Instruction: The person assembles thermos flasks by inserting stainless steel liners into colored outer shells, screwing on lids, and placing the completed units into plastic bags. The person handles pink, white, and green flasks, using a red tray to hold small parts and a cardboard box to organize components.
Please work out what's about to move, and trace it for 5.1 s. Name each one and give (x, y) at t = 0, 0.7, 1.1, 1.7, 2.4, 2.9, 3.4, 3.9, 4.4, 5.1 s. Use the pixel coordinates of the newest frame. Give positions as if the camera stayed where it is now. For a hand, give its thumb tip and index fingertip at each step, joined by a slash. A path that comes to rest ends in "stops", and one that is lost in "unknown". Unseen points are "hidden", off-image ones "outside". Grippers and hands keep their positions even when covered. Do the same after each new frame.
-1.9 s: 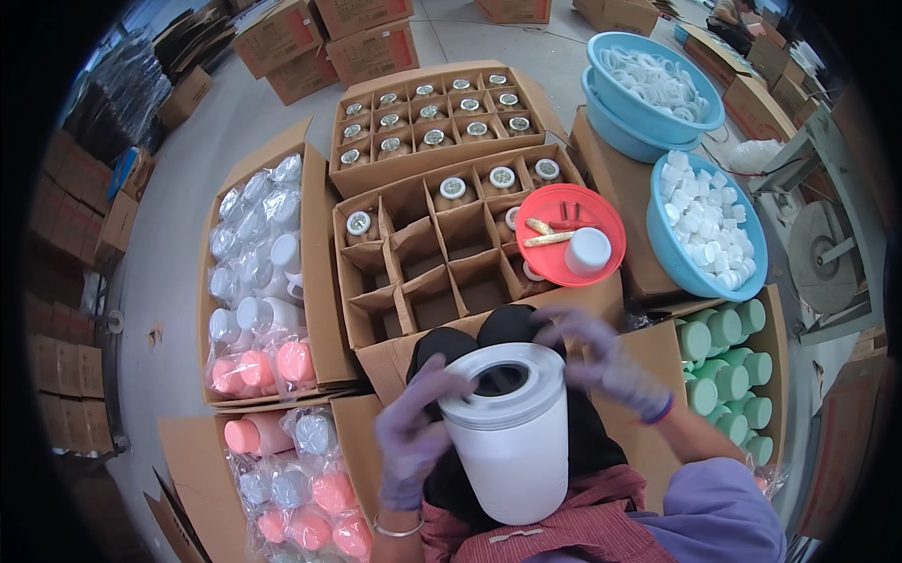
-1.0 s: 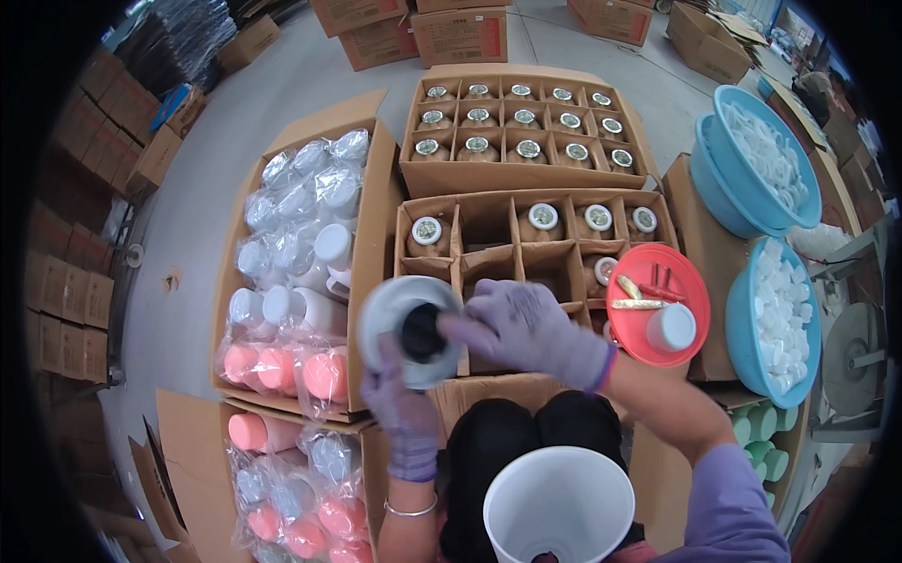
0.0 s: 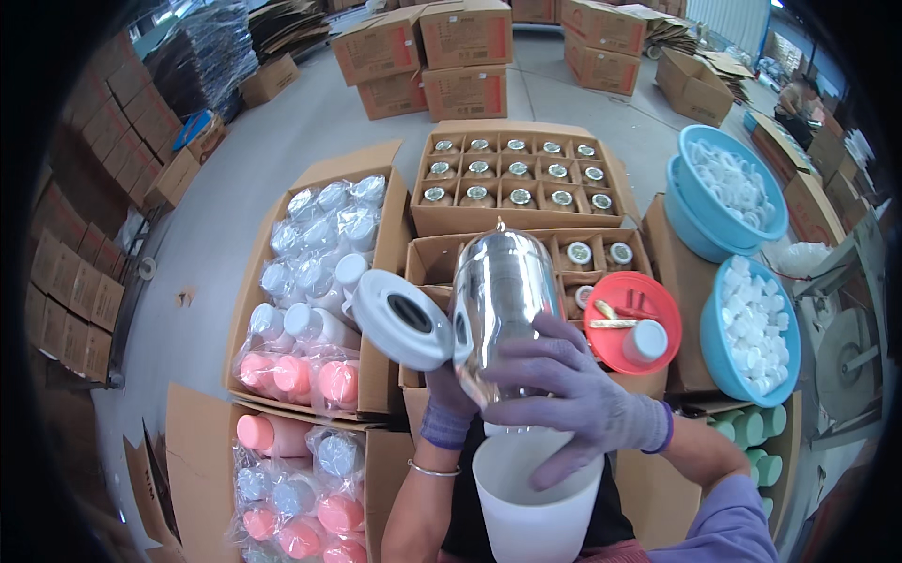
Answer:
white flask shell with handle: (537, 507) (531, 521) (537, 528) (545, 556) (586, 518) (601, 486) (578, 501) (555, 529) (534, 553) (454, 404)
grey flask base with black centre: (403, 320) (443, 408) (547, 458) (572, 522) (679, 501) (693, 479) (669, 473) (631, 500) (612, 520) hidden
left hand: (460, 351)/(466, 314) (421, 429)/(422, 401) (526, 490)/(537, 447) (547, 472)/(555, 428) (544, 528)/(554, 501) (577, 519)/(603, 498) (549, 502)/(560, 489) (522, 510)/(537, 470) outside/(541, 503) (455, 473)/(469, 471)
right hand: (532, 463)/(501, 401) (531, 470)/(532, 460) (596, 423)/(567, 413) outside/(588, 549) (673, 486)/(663, 433) (699, 433)/(670, 420) (691, 455)/(671, 424) (642, 501)/(639, 487) (611, 525)/(627, 515) (734, 356)/(741, 333)

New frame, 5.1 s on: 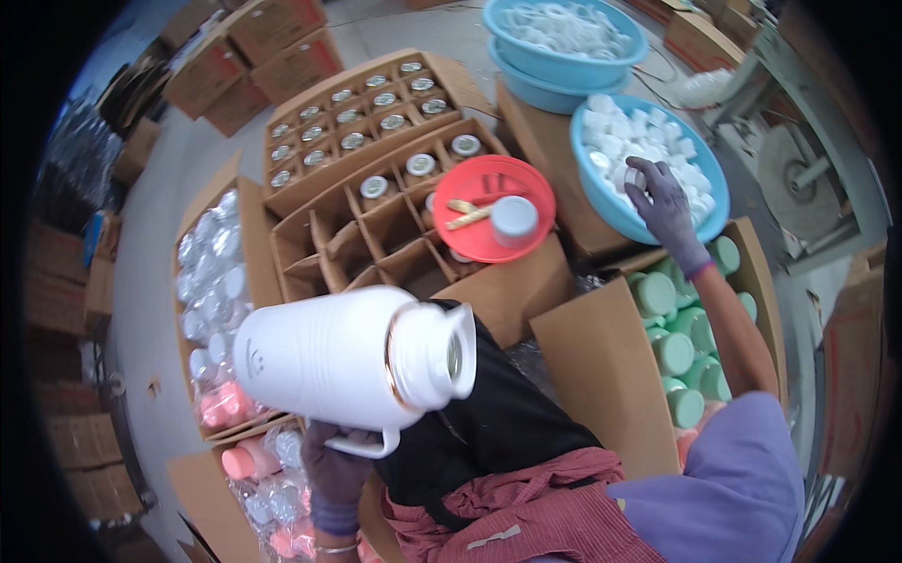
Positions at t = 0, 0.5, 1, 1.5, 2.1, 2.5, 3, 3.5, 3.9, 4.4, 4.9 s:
white flask shell with handle: (338, 359) (328, 350) (315, 338) (405, 395) (514, 437) (465, 418) (476, 439) (476, 439) (476, 439) (495, 425) (290, 495)
white flask stopper: (634, 179) (454, 315) (387, 273) hidden hidden hidden hidden hidden hidden hidden hidden
grey cup lid: (513, 220) (513, 220) (468, 211) (377, 246) (471, 371) (410, 382) (408, 375) (408, 375) (408, 375) (436, 344) (247, 534)
clear plastic bag: hidden hidden hidden hidden hidden (218, 320) (151, 274) (243, 229) (392, 307) (509, 350) (312, 489)
left hand: (334, 424)/(342, 419) (332, 420)/(341, 414) (317, 408)/(317, 399) (334, 423)/(319, 397) (246, 358)/(232, 338) (231, 309)/(211, 320) (143, 303)/(123, 292) (294, 298)/(219, 302) (362, 427)/(341, 396) (400, 493)/(382, 459) (333, 530)/(324, 512)
right hand: (629, 199)/(627, 170) (452, 311)/(451, 299) (468, 238)/(481, 168) (380, 236)/(357, 259) (445, 392)/(422, 339) (383, 404)/(357, 366) (317, 296)/(289, 247) (297, 252)/(319, 241) (485, 342)/(489, 322) (567, 491)/(557, 483) (343, 490)/(317, 484)

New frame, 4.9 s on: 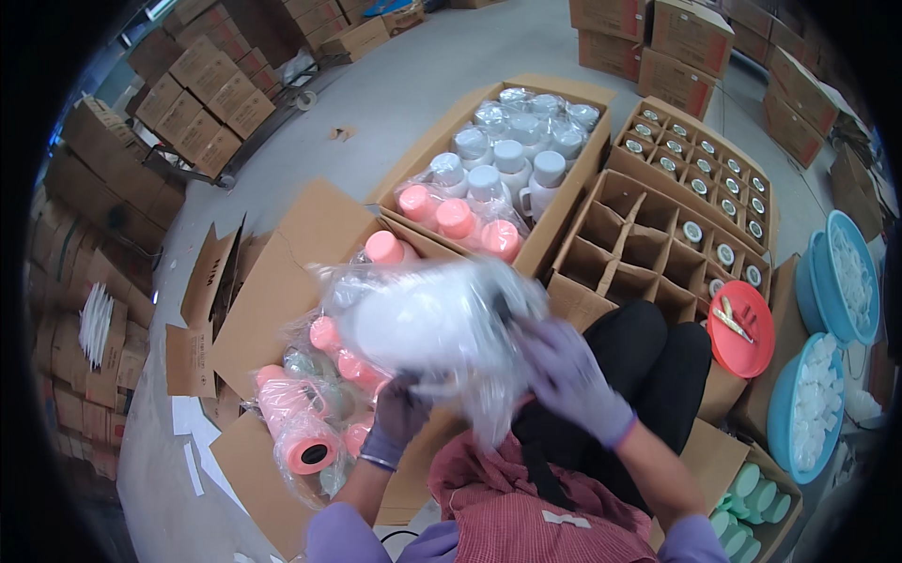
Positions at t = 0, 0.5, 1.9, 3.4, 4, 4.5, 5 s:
grey cup lid: (347, 298) (422, 274) (424, 267) stops
clear plastic bag: (444, 338) (423, 263) (422, 255) stops
pink flask shell with handle: (406, 258) (406, 258) (700, 350) (651, 433) (621, 432) (608, 430) (608, 430)
pink cup lid: (383, 249) (383, 249) (555, 427) (760, 315) stops
pink flask base with black centre: hidden hidden (774, 285) (679, 379) (668, 355) (679, 271) (643, 224)
left hand: (412, 380)/(424, 361) (439, 315)/(432, 315) (558, 388)/(562, 380) (597, 320)/(619, 292) (655, 372)/(680, 329) (691, 269)/(679, 252) (637, 214)/(632, 211)
right hand: (529, 375)/(521, 349) (563, 354)/(558, 342) (795, 328)/(776, 301) (716, 401)/(733, 349) (696, 374)/(692, 335) (716, 262)/(697, 249) (682, 243)/(688, 226)

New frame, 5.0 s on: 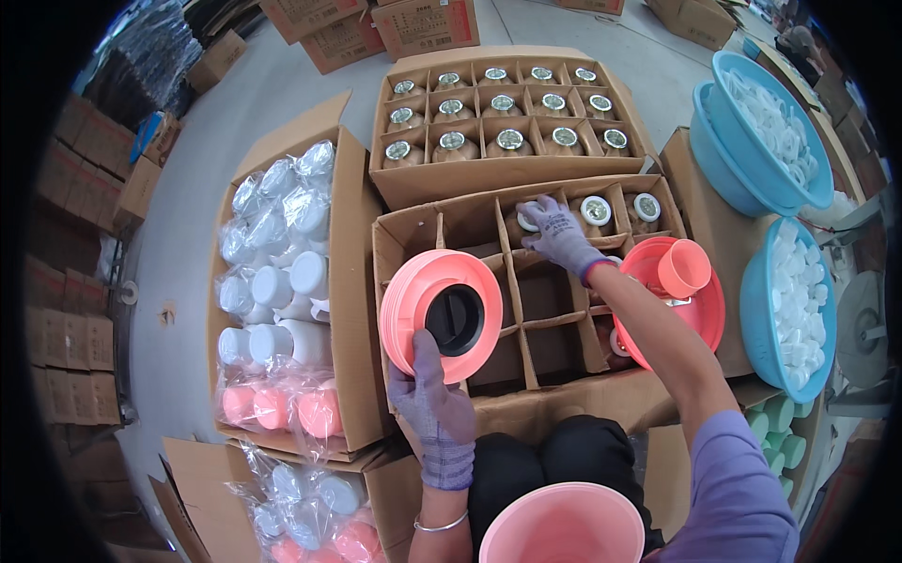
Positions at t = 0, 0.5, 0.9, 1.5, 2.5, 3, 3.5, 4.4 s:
pink flask shell with handle: (562, 532) (562, 532) (562, 532) (562, 532) outside (624, 524) (620, 512) outside
pink flask base with black centre: (443, 317) (406, 301) (408, 479) (492, 489) outside (720, 528) (711, 504) (639, 542)
shiny silver flask liner: (528, 221) (551, 272) (579, 499) (563, 548) hidden hidden hidden hidden
left hand: (415, 338)/(414, 314) (444, 306)/(496, 276) (503, 501)/(473, 433) (483, 556)/(470, 501) outside/(588, 532) outside/(589, 555) outside outside/(570, 559)
right hand: (525, 232)/(521, 205) (561, 338)/(551, 277) (612, 508)/(639, 416) (585, 516)/(578, 495) outside (724, 526)/(694, 503) (732, 482)/(690, 466) (644, 561)/(659, 540)

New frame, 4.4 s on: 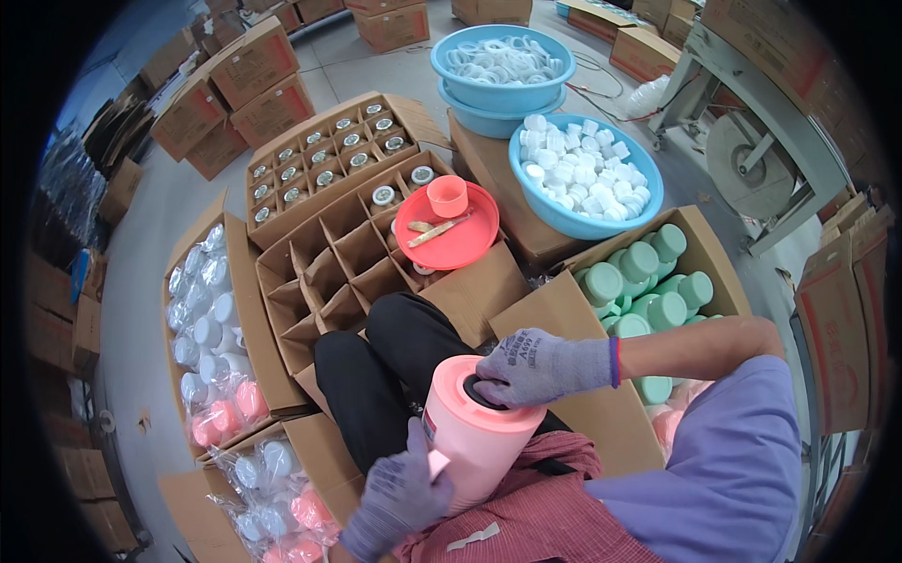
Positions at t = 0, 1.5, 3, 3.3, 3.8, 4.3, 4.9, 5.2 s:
pink flask shell with handle: (472, 450) (326, 387) (270, 380) (409, 438) (405, 452) (398, 446) (386, 447) (371, 449)
pink cup lid: (447, 196) (447, 196) (366, 303) (373, 340) (327, 400) (326, 395) (327, 388) (322, 382)
pink flask base with black centre: (486, 394) hidden (198, 434) hidden hidden hidden hidden hidden
clear plastic bag: hidden hidden hidden hidden (494, 376) (485, 349) (436, 298) (310, 182)
left hand: (436, 470)/(411, 416) (341, 441)/(337, 433) (317, 430)/(312, 415) (380, 466)/(381, 446) (260, 398)/(252, 368) (314, 339)/(323, 319) (329, 329)/(339, 315) (269, 292)/(303, 284)
right hand: (478, 398)/(499, 384) (389, 343)/(371, 295) (344, 285)/(331, 276) (336, 330)/(338, 333) (487, 370)/(485, 347) (479, 293)/(487, 294) (406, 236)/(406, 248) (327, 167)/(314, 167)

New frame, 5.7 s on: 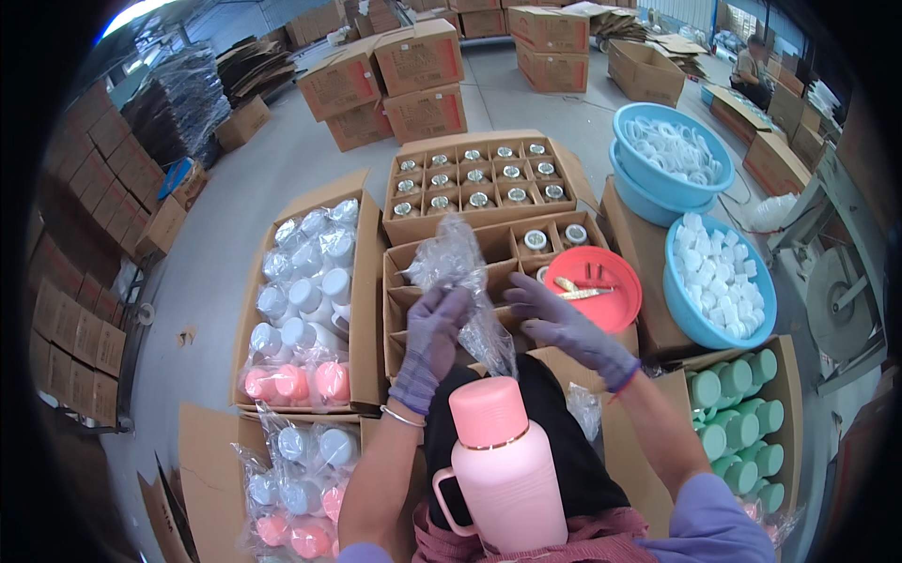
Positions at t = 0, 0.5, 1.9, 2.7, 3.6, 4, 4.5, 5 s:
pink flask shell with handle: (507, 490) (507, 490) (273, 338) (328, 338) stops
pink cup lid: (488, 411) (488, 411) (219, 390) (332, 319) stops
clear plastic bag: (458, 289) (460, 362) (265, 362) (331, 315) stops
grey cup lid: (264, 339) (264, 339) hidden (258, 337) (424, 278) (602, 320) (577, 303) (577, 303)
white flask shell with handle: (276, 356) (276, 356) (276, 356) (276, 356) (276, 356) (276, 356) (272, 338) (277, 311)
left hand: (457, 292)/(460, 277) (431, 429)/(441, 424) (291, 380)/(302, 370) (278, 309)/(275, 310) (269, 308)/(280, 301) (308, 342)/(296, 331) (307, 331)/(299, 321) (242, 295)/(230, 293)
right hand: (512, 335)/(509, 280) (555, 348)/(554, 329) (411, 384)/(389, 358) (430, 406)/(411, 390) (435, 317)/(432, 295) (597, 337)/(602, 323) (540, 339)/(535, 320) (507, 355)/(505, 329)

